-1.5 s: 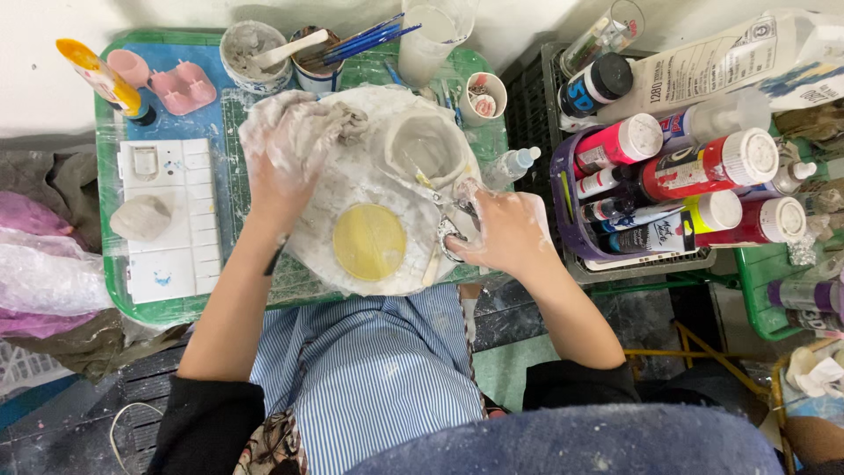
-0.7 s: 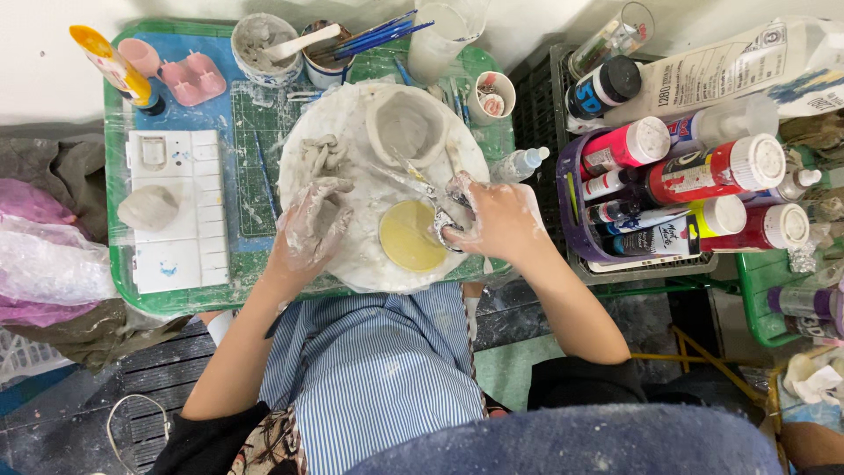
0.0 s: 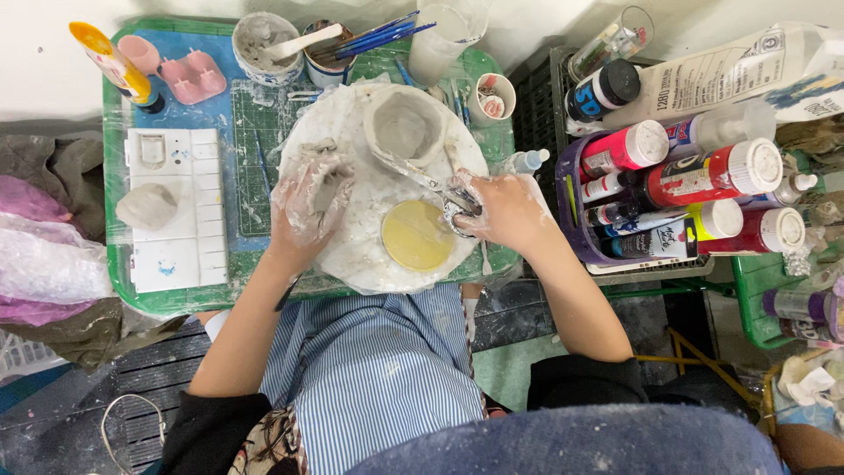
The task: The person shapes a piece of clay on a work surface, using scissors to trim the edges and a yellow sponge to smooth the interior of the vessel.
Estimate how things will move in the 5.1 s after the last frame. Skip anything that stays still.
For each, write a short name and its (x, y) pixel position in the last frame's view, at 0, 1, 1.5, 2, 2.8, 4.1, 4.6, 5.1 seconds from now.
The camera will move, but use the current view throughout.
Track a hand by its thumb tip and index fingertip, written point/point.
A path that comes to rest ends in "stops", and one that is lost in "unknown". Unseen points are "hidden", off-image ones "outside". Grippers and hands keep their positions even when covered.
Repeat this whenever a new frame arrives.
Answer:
metal scissors: (438, 189) (469, 189) (430, 186) (421, 179) (511, 185) (514, 211) (508, 185) (506, 185)
gray clay bowl: (405, 128) (405, 128) (405, 128) (405, 128) (405, 128) (465, 169) (448, 143) (448, 143)
left hand: (348, 188)/(343, 161) (355, 194)/(350, 163) (350, 199)/(334, 162) (355, 206)/(337, 163) (390, 204)/(384, 160) (437, 223)/(434, 197) (423, 206)/(414, 129) (352, 220)/(321, 158)
right hand: (455, 222)/(459, 176) (479, 223)/(485, 186) (451, 225)/(459, 171) (444, 217)/(453, 172) (489, 207)/(519, 179) (501, 237)/(526, 214) (490, 214)/(520, 190) (495, 212)/(523, 182)

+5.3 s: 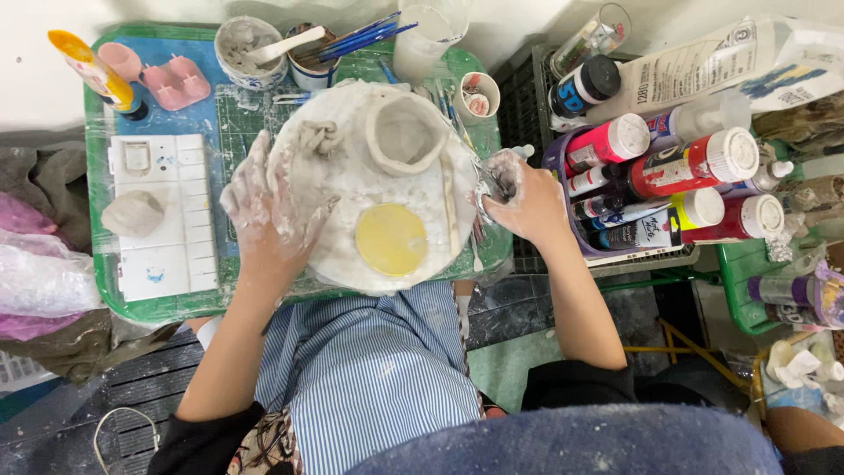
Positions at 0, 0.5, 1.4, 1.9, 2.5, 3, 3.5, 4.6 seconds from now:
metal scissors: (477, 165) (445, 172) (394, 160) (388, 152) (389, 150) (398, 146) (394, 141) (411, 131)
gray clay bowl: (402, 133) (402, 133) (306, 157) (306, 156) (310, 155) (316, 154) (317, 154) (329, 142)
left hand: (332, 203)/(285, 147) (314, 212)/(254, 154) (300, 189)/(278, 135) (304, 191)/(281, 135) (305, 189)/(282, 132) (305, 188)/(282, 133) (309, 186)/(285, 133) (309, 162)/(292, 101)
right hand: (474, 195)/(491, 167) (446, 209)/(464, 175) (408, 199)/(420, 155) (402, 188)/(413, 135) (408, 183)/(413, 139) (417, 179)/(429, 141) (418, 172)/(429, 123) (412, 177)/(432, 118)

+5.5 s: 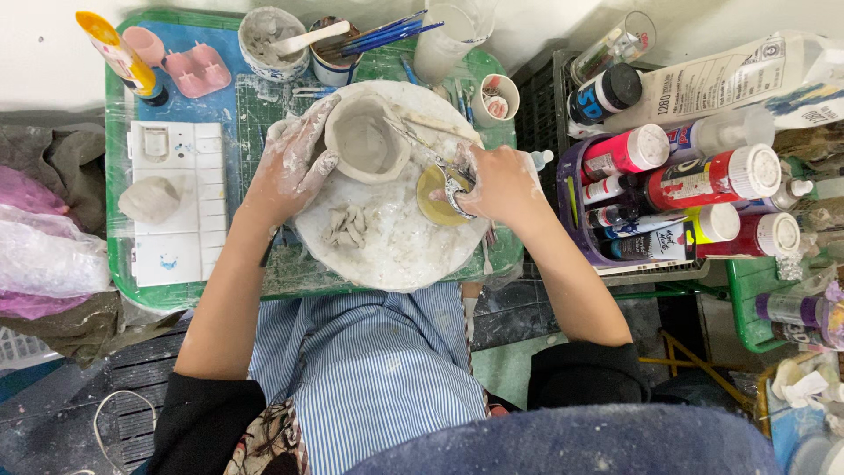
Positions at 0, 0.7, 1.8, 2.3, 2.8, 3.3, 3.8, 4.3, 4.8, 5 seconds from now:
metal scissors: (435, 160) (452, 160) (444, 134) (483, 121) (468, 127) (460, 139) (484, 141) (501, 148) (426, 243) (425, 241)
gray clay bowl: (368, 137) (367, 139) (366, 135) (435, 132) stops
left hand: (334, 157)/(330, 104) (335, 160)/(331, 105) (335, 155)/(336, 100) (337, 123)/(348, 85) (382, 235)/(356, 193) (391, 229)/(365, 166) (364, 212)/(352, 150) (360, 197)/(341, 137) (372, 249)/(399, 230) (359, 246)/(375, 234)
right hand: (432, 199)/(464, 159) (447, 187)/(478, 148) (458, 154)/(459, 110) (478, 155)/(510, 111) (462, 162)/(485, 121) (458, 174)/(475, 142) (483, 172)/(508, 150) (498, 181)/(518, 157) (444, 271)/(452, 234) (451, 267)/(443, 224)

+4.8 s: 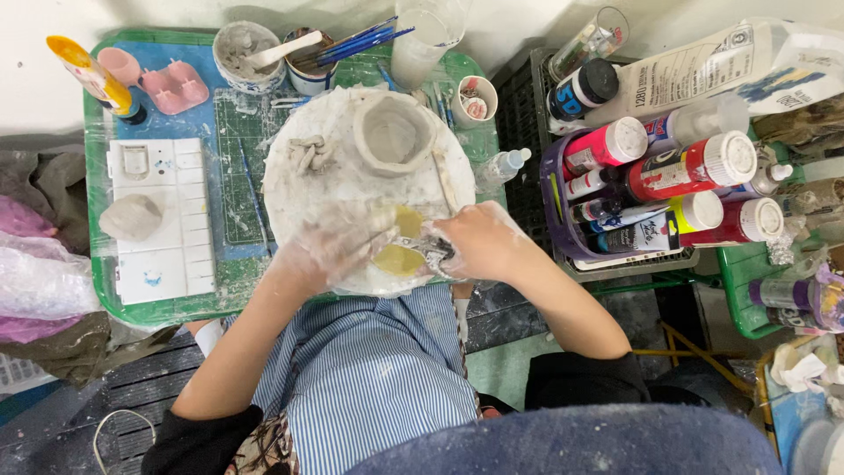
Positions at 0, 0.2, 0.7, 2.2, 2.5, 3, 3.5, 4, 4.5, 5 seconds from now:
metal scissors: (411, 244) (411, 243) (483, 170) (468, 142) (478, 141) (492, 160) (484, 167) (477, 169) (478, 150) (489, 164)
left hand: (358, 253)/(384, 233) (345, 251)/(360, 238) (312, 171)/(308, 142) (340, 167)/(324, 95) (335, 151)/(321, 83) (345, 197)/(325, 139) (418, 147)/(450, 131) (362, 133)/(391, 120) (343, 114)/(340, 71) (331, 190)/(323, 144)
right hand: (431, 271)/(438, 234) (438, 267)/(428, 224) (472, 214)/(490, 178) (464, 181)/(486, 148) (482, 179)/(502, 150) (493, 202)/(520, 165) (500, 199)/(502, 165) (478, 209)/(497, 168) (477, 189)/(499, 145) (489, 203)/(515, 166)

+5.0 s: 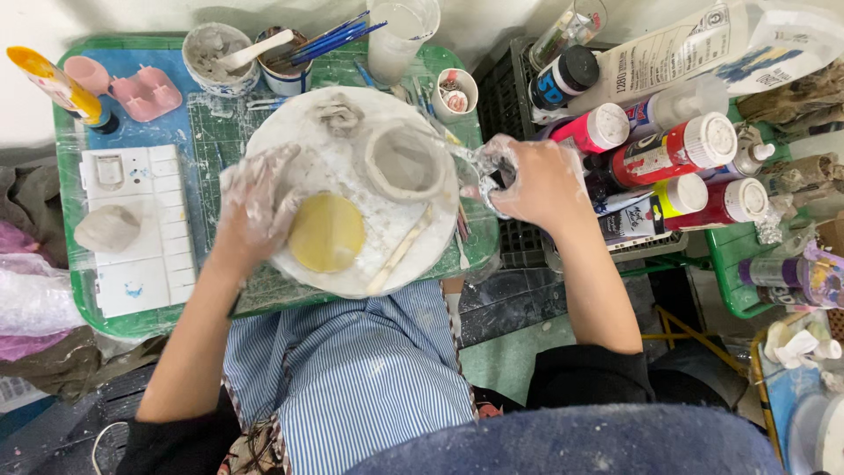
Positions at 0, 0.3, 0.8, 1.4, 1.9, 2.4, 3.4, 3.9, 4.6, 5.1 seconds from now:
metal scissors: (464, 156) (481, 198) (466, 198) (460, 192) (463, 190) (497, 157) (463, 159) (346, 255) (287, 186) (283, 166)
left hand: (304, 192)/(292, 146) (305, 182)/(304, 138) (323, 206)/(308, 159) (325, 213)/(304, 166) (325, 212)/(303, 167) (326, 209)/(302, 161) (371, 120)/(381, 100) (359, 285)/(338, 197) (285, 167)/(273, 136) (383, 211)/(356, 143)
right hand: (467, 196)/(492, 156) (470, 237)/(502, 207) (455, 239)/(489, 210) (450, 228)/(478, 202) (454, 223)/(482, 201) (486, 197)/(522, 182) (462, 208)/(488, 160) (388, 255)/(407, 212) (420, 222)/(472, 176) (397, 205)/(439, 124)

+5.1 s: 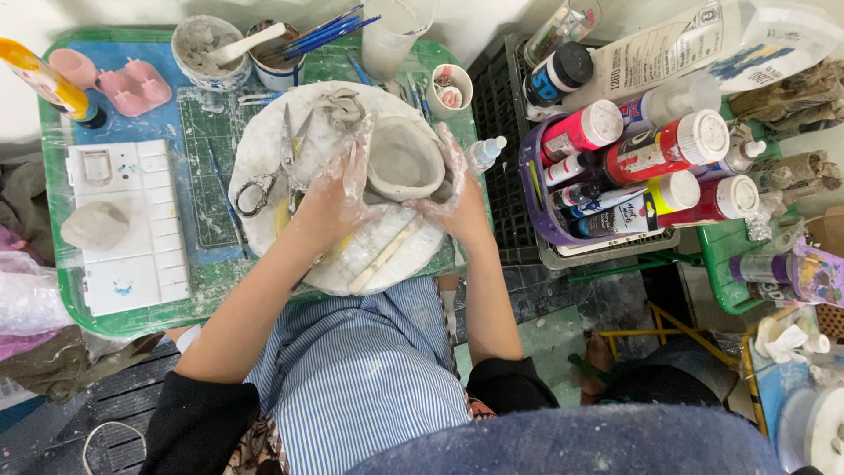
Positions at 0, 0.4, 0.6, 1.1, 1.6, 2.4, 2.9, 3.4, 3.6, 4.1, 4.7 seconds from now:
gray clay bowl: (404, 158) (407, 157) (405, 158) (395, 152) (386, 147) (403, 150) (397, 154) stops
left hand: (386, 212)/(360, 144) (391, 211)/(378, 143) (397, 212)/(397, 180) (404, 204)/(396, 178) (405, 196)/(399, 157) (385, 216)/(344, 145) (395, 205)/(335, 126) (404, 214)/(349, 103) (406, 217)/(360, 103) (410, 224)/(362, 106) (390, 224)/(357, 129)
right hand: (401, 206)/(443, 126) (411, 209)/(437, 134) (420, 211)/(419, 183) (426, 198)/(419, 178) (422, 169)/(398, 149) (428, 211)/(464, 159) (406, 203)/(464, 131) (398, 210)/(447, 116) (400, 212)/(442, 117) (449, 143)/(433, 102) (467, 158)/(457, 109)

